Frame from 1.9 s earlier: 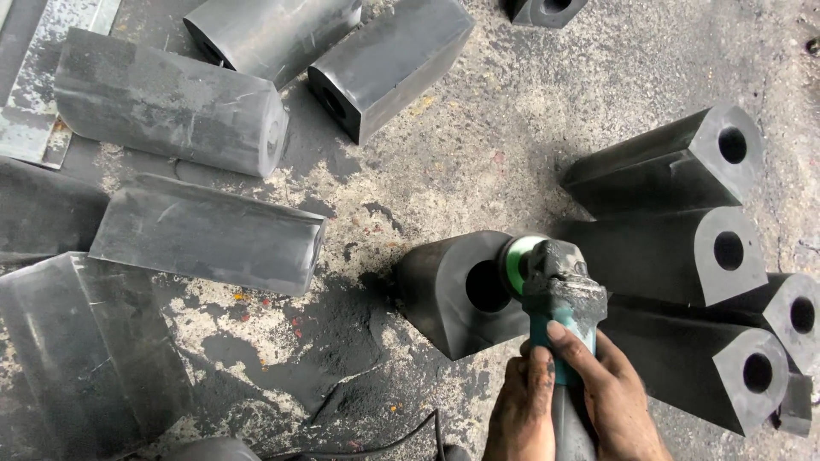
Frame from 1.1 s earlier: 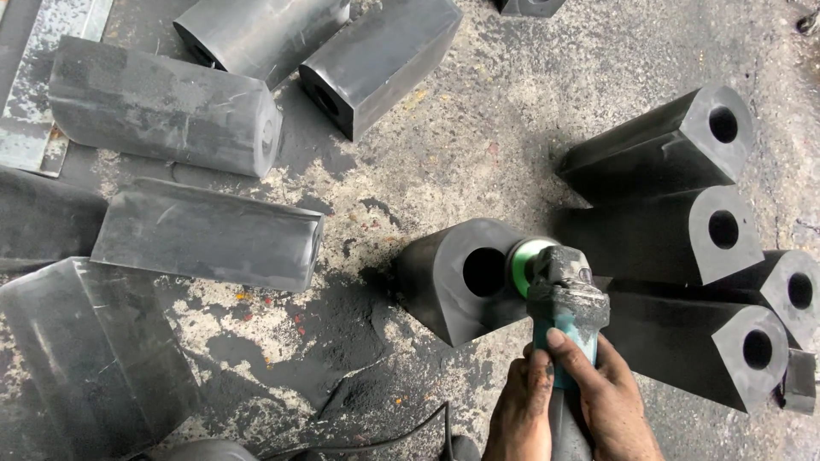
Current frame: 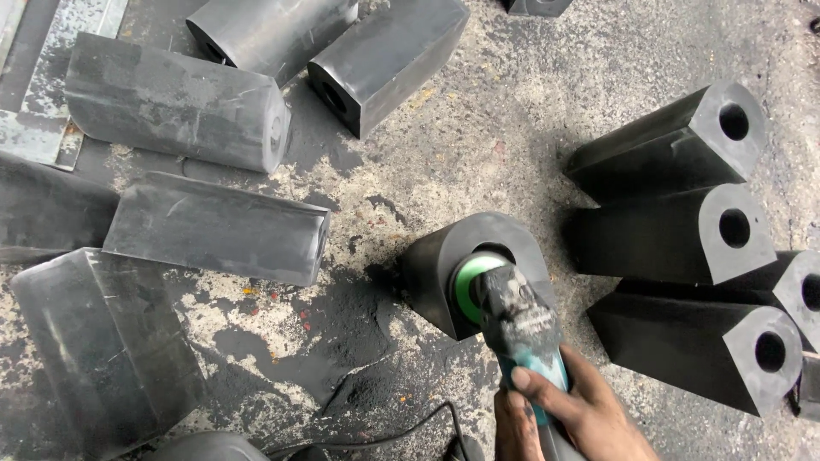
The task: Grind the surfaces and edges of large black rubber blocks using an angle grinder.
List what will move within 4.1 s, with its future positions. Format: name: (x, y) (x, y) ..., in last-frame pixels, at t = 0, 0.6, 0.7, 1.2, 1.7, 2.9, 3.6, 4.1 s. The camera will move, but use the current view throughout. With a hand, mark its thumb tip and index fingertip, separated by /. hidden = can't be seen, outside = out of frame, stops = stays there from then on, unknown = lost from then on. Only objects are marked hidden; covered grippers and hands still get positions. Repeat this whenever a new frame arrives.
teal angle grinder with green disc: (528, 346) (565, 307) (543, 301) (545, 358) (589, 323) (662, 355) (649, 404) (599, 446)
black D-shaped rubber block with hole: (455, 269) (455, 269) (455, 269) (455, 269) (455, 269) (455, 269) (484, 300) (494, 326)
left hand: (497, 359)/(514, 342) (534, 338)/(536, 349) (524, 352)/(523, 349) (504, 362)/(506, 344) (567, 363)/(555, 345) (619, 391)/(592, 368) (479, 269)/(469, 224) (521, 290)/(500, 252)
right hand: (531, 368)/(546, 358) (557, 319)/(556, 326) (538, 312)/(539, 320) (544, 382)/(556, 362) (580, 336)/(574, 326) (672, 375)/(638, 360) (626, 428)/(636, 400) outside/(591, 425)

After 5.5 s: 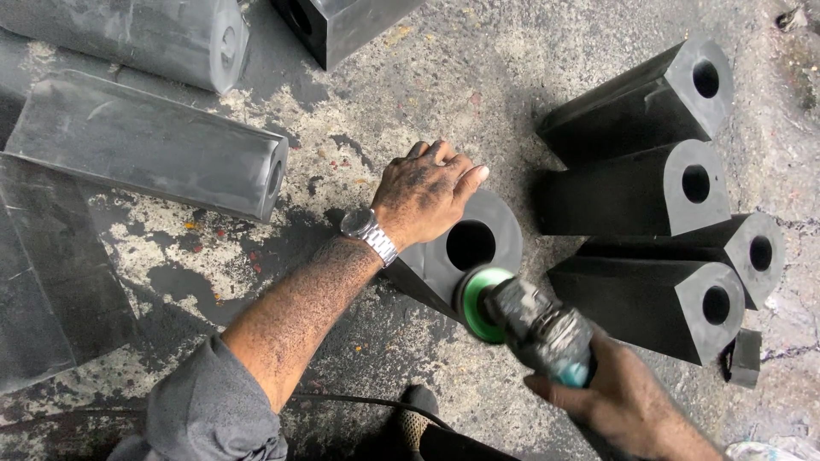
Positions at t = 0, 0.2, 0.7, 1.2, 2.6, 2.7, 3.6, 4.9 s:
teal angle grinder with green disc: (559, 346) (579, 277) (588, 298) (588, 316) (555, 399) (560, 391) (584, 364) (522, 334)
right hand: (531, 391)/(543, 342) (551, 314)/(575, 285) (554, 333)/(577, 301) (561, 344)/(583, 314) (545, 437)/(545, 368) (544, 437)/(555, 377) (560, 399)/(576, 359) (503, 380)/(534, 330)

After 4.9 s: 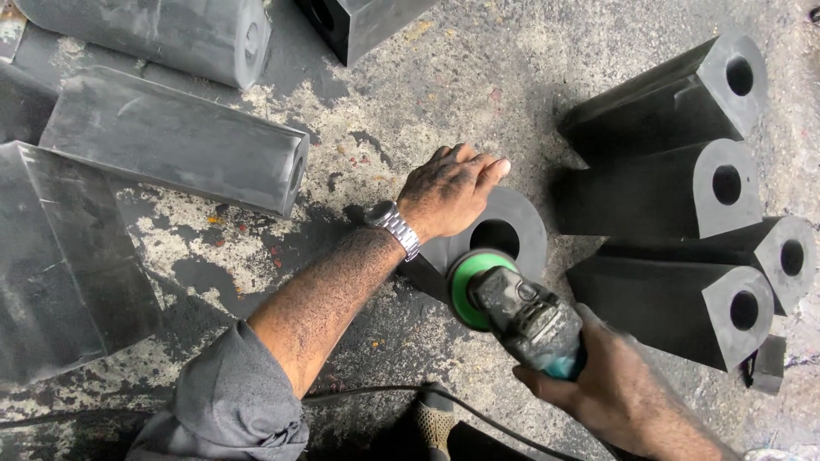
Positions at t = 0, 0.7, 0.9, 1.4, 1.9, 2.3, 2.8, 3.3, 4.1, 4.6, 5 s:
teal angle grinder with green disc: (545, 337) (594, 355) (570, 362) (578, 388) (592, 351) (544, 274) (551, 258) (567, 279) (554, 287) (549, 296) (538, 297)
black D-shaped rubber block with hole: (477, 241) (474, 255) (477, 249) (480, 251) (454, 254) stops
left hand: (500, 172)/(491, 167) (499, 170)/(491, 170) (502, 171)/(495, 166) (497, 171)/(491, 164) (435, 150)/(458, 167) (434, 315)/(436, 310) (564, 346)/(562, 322) (571, 354)/(550, 328) (560, 349)/(538, 311) (573, 332)/(529, 314) (575, 322)/(540, 315)
right hand: (525, 383)/(556, 333) (566, 389)/(592, 346) (548, 404)/(572, 349) (563, 430)/(570, 368) (566, 393)/(577, 332) (520, 330)/(542, 288) (521, 297)/(545, 267) (549, 309)/(575, 289) (563, 305)/(586, 302) (564, 319)/(578, 305) (557, 312)/(574, 298)

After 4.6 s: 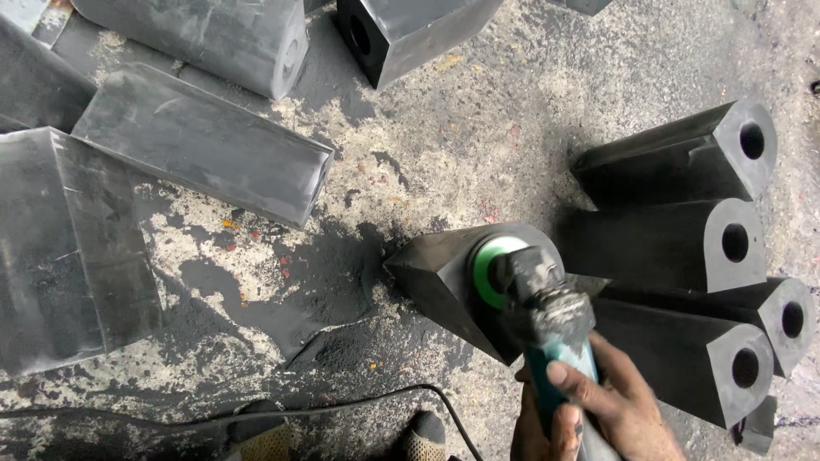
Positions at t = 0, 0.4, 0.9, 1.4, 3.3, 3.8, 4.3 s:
teal angle grinder with green disc: (557, 336) (547, 336) (559, 327) (569, 309) (564, 374) (560, 367) (532, 340)
left hand: (583, 375)/(537, 352) (586, 366)/(550, 354) (565, 380)/(542, 350) (582, 372)/(557, 342) unknown
right hand: (571, 361)/(583, 347) (565, 353)/(580, 340) (574, 341)/(590, 335) (586, 324)/(595, 326) (562, 390)/(586, 366) (565, 387)/(583, 365) (544, 366)/(571, 346)

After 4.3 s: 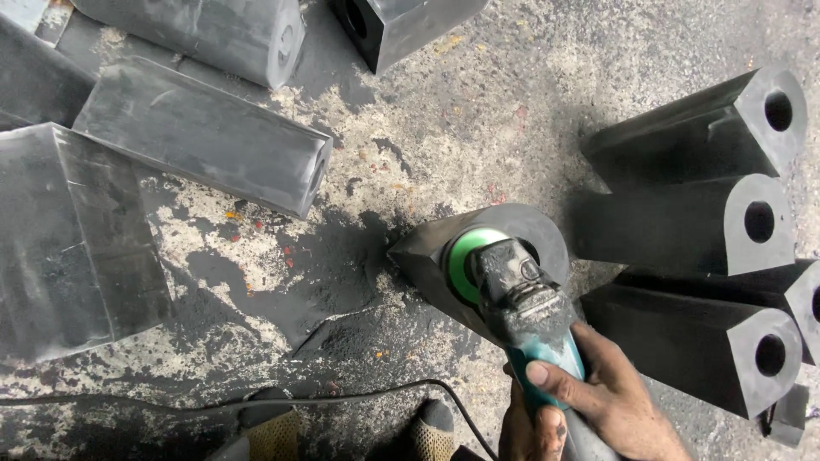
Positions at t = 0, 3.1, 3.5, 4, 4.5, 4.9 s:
teal angle grinder with green disc: (536, 333) (552, 328) (552, 322) (574, 313) (624, 317) (607, 322)
right hand: (547, 360)/(578, 339) (545, 350)/(565, 339) (552, 355)/(559, 334) (578, 340)/(579, 324) (636, 338)/(621, 324) (645, 321)/(604, 327)

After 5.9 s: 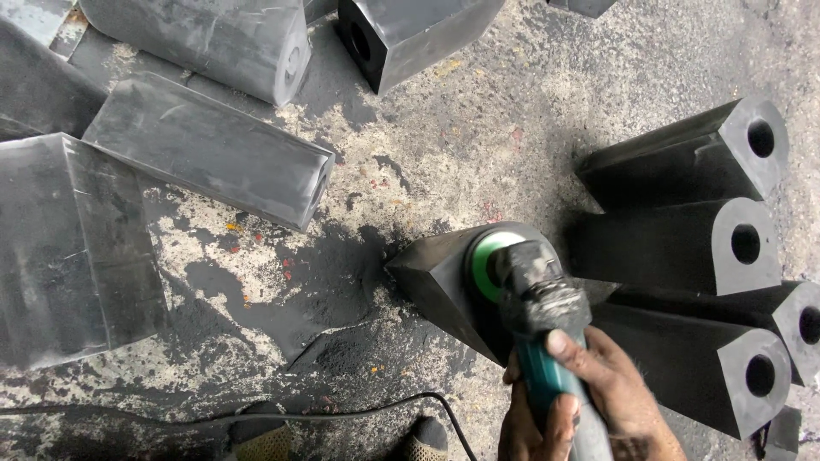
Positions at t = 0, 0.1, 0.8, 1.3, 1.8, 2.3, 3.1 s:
teal angle grinder with green disc: (548, 327) (531, 354) (549, 323) (561, 309) (562, 311) (545, 330) (598, 316)
left hand: (588, 414)/(585, 390) (582, 414)/(577, 389) (581, 407)/(560, 374) (572, 400)/(559, 370) (577, 385)/(546, 361) (569, 404)/(532, 364) (604, 389)/(563, 345)
right hand: (567, 328)/(553, 341) (551, 343)/(556, 352) (568, 314)/(560, 338) (568, 313)/(553, 338) (578, 313)/(560, 338) (569, 330)/(566, 351) (617, 315)/(571, 330)

